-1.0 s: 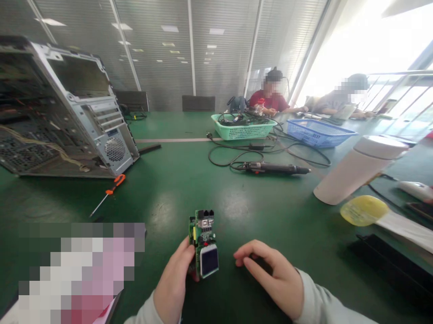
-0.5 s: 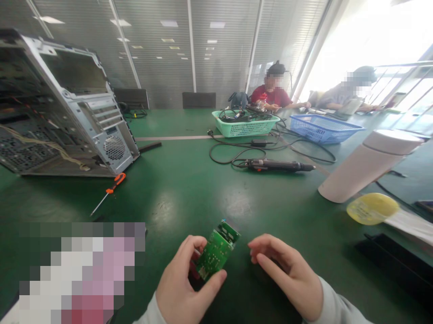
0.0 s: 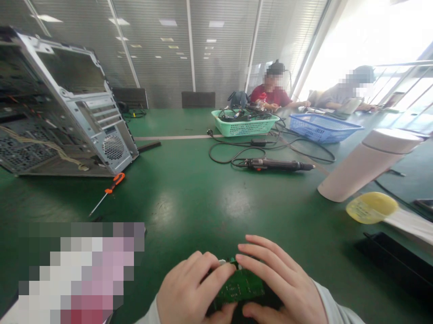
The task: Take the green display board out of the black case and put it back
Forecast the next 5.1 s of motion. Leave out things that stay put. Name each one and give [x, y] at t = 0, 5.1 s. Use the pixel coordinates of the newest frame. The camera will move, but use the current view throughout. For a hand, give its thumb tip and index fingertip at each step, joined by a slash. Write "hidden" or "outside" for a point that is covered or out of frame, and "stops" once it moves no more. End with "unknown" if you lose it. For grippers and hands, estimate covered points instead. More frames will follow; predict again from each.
green display circuit board: [238, 284] [289, 283]
black plastic case: [402, 266] [292, 289]
left hand: [227, 288]/[233, 270] [222, 300]/[222, 241]
right hand: [246, 306]/[237, 261] outside/[264, 267]

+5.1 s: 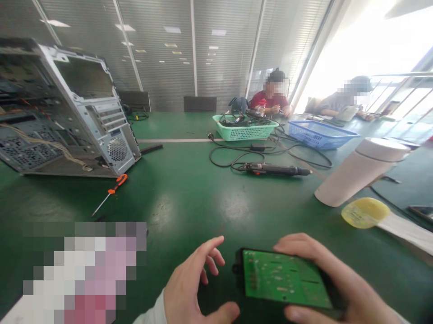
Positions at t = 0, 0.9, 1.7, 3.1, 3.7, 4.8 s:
green display circuit board: [284, 279] [240, 252] hidden [237, 252] stops
black plastic case: [288, 286] [242, 270] [242, 288] [239, 268] stops
left hand: [222, 298]/[222, 241] [217, 287]/[216, 235] [207, 274]/[221, 271] [214, 276]/[219, 244] stops
right hand: [266, 319]/[261, 264] [252, 269]/[254, 253] [247, 256]/[248, 283] [254, 256]/[249, 243] [254, 255]/[250, 248] [256, 253]/[251, 243]

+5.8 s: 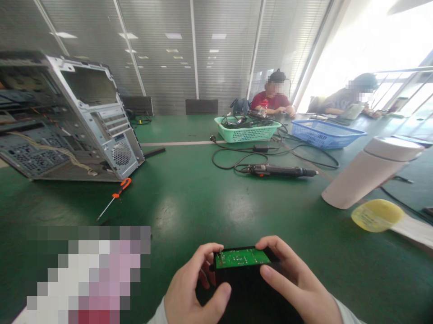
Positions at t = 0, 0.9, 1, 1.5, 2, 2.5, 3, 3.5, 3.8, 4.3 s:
black plastic case: [244, 275] [244, 276] [244, 276] [244, 275] [244, 276] [244, 276] [244, 276] [243, 277] [244, 277] [244, 300]
left hand: [219, 283]/[223, 251] [220, 283]/[223, 251] [218, 283]/[223, 250] [218, 283]/[223, 251] [219, 281]/[223, 251] [219, 283]/[222, 251] [219, 283]/[223, 252] [217, 283]/[222, 251] [217, 282]/[222, 252] [217, 275]/[218, 288]
right hand: [262, 261]/[258, 251] [263, 262]/[259, 253] [263, 263]/[259, 253] [262, 261]/[260, 252] [262, 259]/[259, 254] [261, 261]/[258, 254] [261, 260]/[258, 253] [262, 262]/[258, 255] [260, 261]/[258, 255] [257, 270]/[247, 270]

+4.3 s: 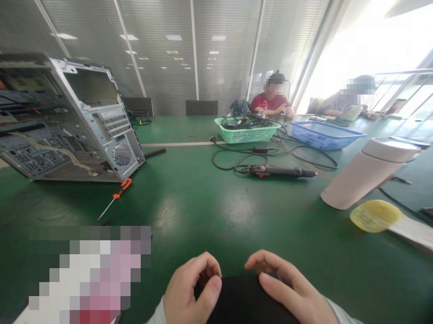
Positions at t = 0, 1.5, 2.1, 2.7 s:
black plastic case: [244, 299] [251, 284] [250, 288] [251, 291]
left hand: [218, 274]/[218, 288] [228, 293]/[226, 274] [224, 288]/[227, 274] [224, 287]/[228, 273]
right hand: [257, 269]/[246, 270] [256, 289]/[253, 257] [255, 293]/[249, 264] [258, 298]/[250, 270]

